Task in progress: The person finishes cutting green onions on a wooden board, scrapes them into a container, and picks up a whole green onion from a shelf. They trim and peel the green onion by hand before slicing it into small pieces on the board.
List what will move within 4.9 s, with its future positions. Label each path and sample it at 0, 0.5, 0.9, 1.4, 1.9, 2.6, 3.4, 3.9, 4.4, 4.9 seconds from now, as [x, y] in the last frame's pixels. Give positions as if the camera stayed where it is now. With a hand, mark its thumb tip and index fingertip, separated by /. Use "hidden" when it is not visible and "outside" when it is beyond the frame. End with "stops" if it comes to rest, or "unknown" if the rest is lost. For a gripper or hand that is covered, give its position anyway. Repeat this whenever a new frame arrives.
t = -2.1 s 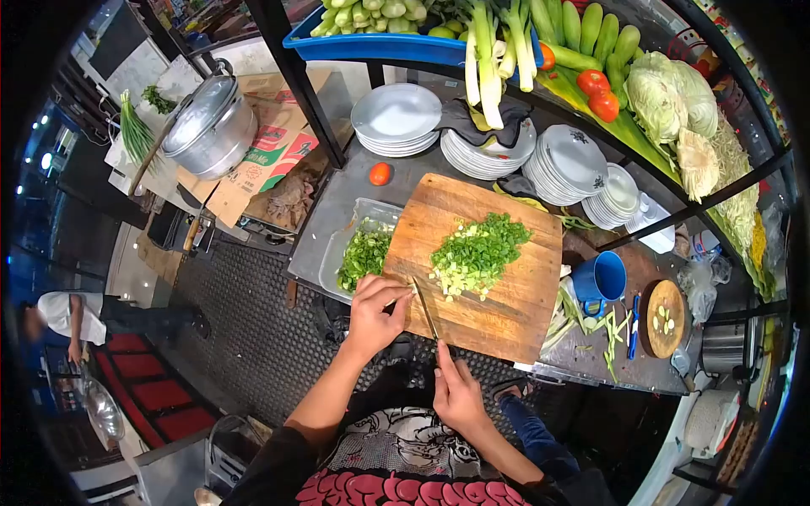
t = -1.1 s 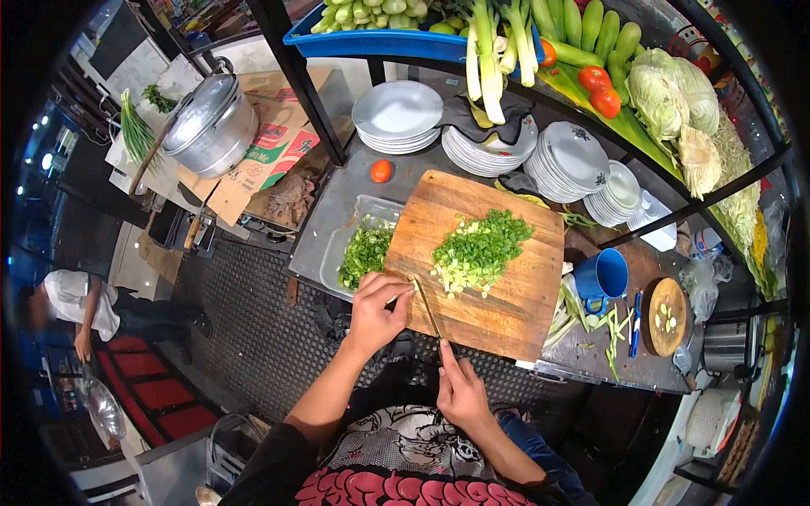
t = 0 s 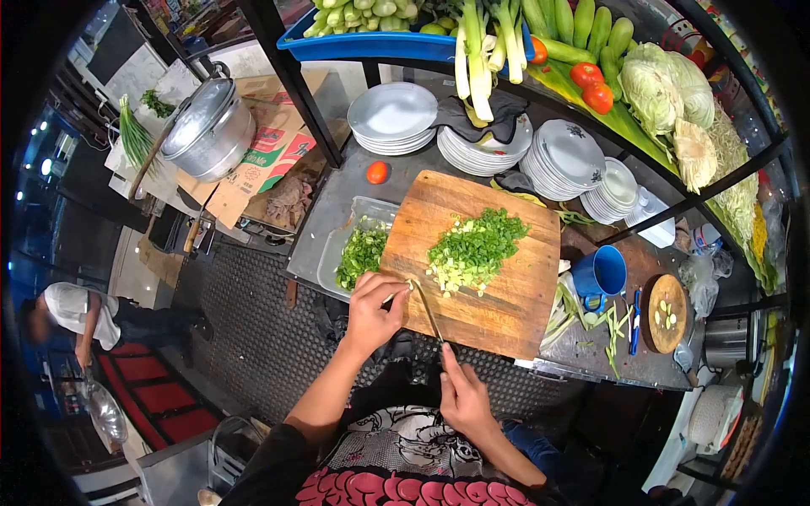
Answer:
kitchen knife: [434, 326] [429, 323] [423, 311] [443, 337] [432, 325] [424, 314] [433, 325] [428, 320] [448, 341] [431, 323]
right hand: [443, 378]/[446, 344] [439, 375]/[440, 338] [432, 367]/[434, 325] [450, 384]/[450, 352] [438, 374]/[440, 339] [435, 367]/[435, 326] [442, 371]/[442, 336] [437, 371]/[436, 332] [460, 388]/[458, 356] [443, 370]/[441, 336]

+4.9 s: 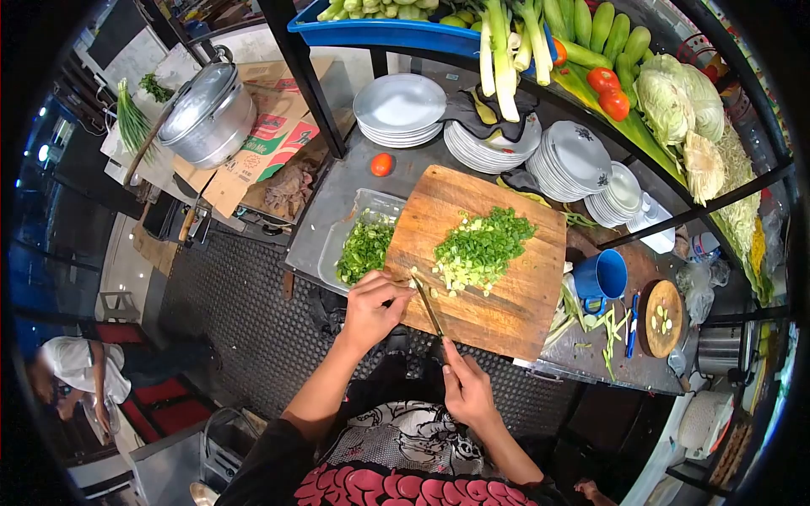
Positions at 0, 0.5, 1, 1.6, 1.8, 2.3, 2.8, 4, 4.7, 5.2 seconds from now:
kitchen knife: [435, 323] [429, 312] [455, 337] [444, 328] [441, 333] [451, 321] [440, 329] [433, 325] stops
left hand: [408, 294]/[410, 288] [409, 293]/[408, 290] [409, 295]/[410, 292] [406, 295]/[407, 282] [405, 295]/[404, 283] [397, 301]/[393, 289] [399, 300]/[397, 287] [405, 298]/[403, 285] stops
right hand: [446, 370]/[445, 336] [442, 363]/[441, 327] [466, 384]/[467, 353] [458, 374]/[456, 343] [454, 380]/[454, 347] [456, 370]/[458, 336] [456, 378]/[453, 345] [449, 371]/[445, 338] [438, 375]/[440, 340] [438, 376]/[439, 340]

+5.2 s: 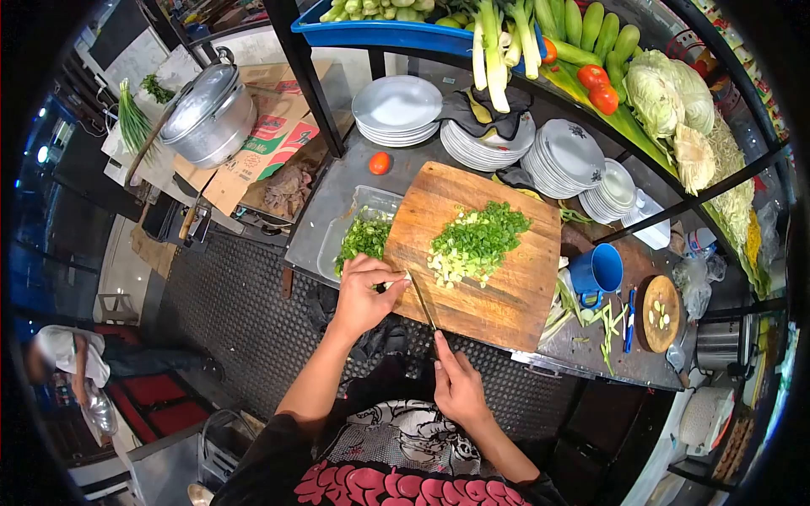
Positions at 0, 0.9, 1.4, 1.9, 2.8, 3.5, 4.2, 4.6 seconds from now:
kitchen knife: [429, 316] [431, 316] [427, 313] [451, 331] [420, 304] [428, 316] [441, 334] [425, 317]
right hand: [436, 367]/[437, 330] [442, 363]/[441, 329] [439, 361]/[438, 324] [463, 376]/[461, 342] [435, 355]/[431, 314] [438, 360]/[437, 325] [453, 377]/[449, 345] [438, 362]/[436, 328]

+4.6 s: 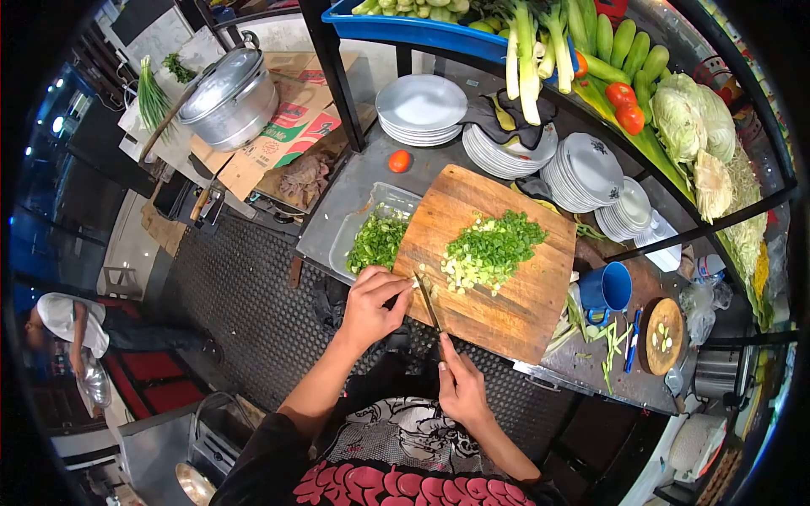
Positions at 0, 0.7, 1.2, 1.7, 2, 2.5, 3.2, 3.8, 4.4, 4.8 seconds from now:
kitchen knife: [434, 320] [450, 340] [432, 317] [435, 326] [441, 327] [432, 318] [437, 326] [428, 316] stops
right hand: [443, 366]/[444, 332] [454, 385]/[457, 353] [438, 364]/[439, 328] [444, 377]/[446, 340] [447, 374]/[450, 340] [440, 366]/[438, 330] [445, 372]/[446, 339] [437, 364]/[437, 326] [441, 370]/[444, 337] [434, 369]/[436, 334]

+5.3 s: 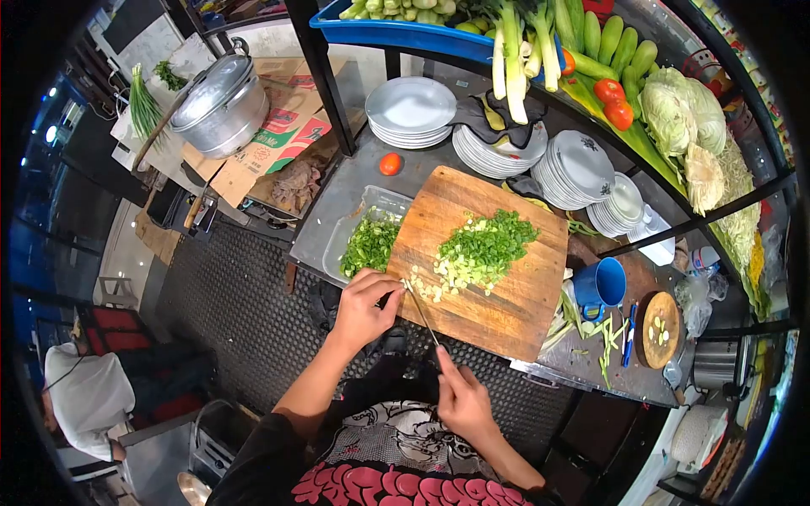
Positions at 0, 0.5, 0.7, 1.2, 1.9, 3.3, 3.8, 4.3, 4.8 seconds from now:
right hand: [442, 381]/[441, 345] [431, 371]/[432, 338] [432, 370]/[432, 337] [447, 386]/[447, 355] [434, 373]/[433, 337] stops

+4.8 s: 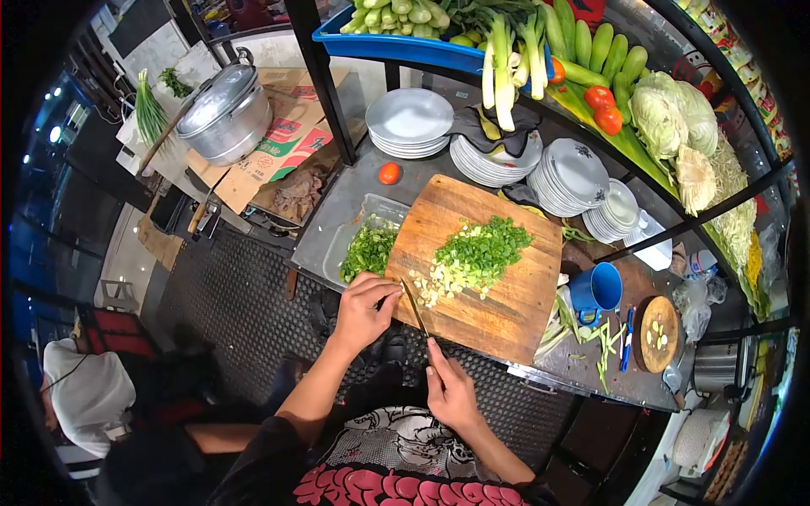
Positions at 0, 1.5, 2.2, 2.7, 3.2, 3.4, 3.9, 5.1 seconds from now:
kitchen knife: [421, 325] [424, 327] [419, 316] [442, 348] [433, 331] [455, 334] [474, 347] [568, 339]
left hand: [396, 293]/[397, 288] [398, 293]/[399, 290] [398, 293]/[399, 290] [399, 290]/[400, 288] [393, 291]/[392, 288] [394, 291]/[399, 284] [399, 289]/[400, 285] [484, 311]/[479, 291]
right hand: [430, 371]/[431, 339] [429, 370]/[431, 337] [425, 365]/[426, 326] [452, 391]/[451, 361] [450, 372]/[447, 344] [463, 374]/[465, 348] [480, 379]/[485, 358] [574, 369]/[571, 352]

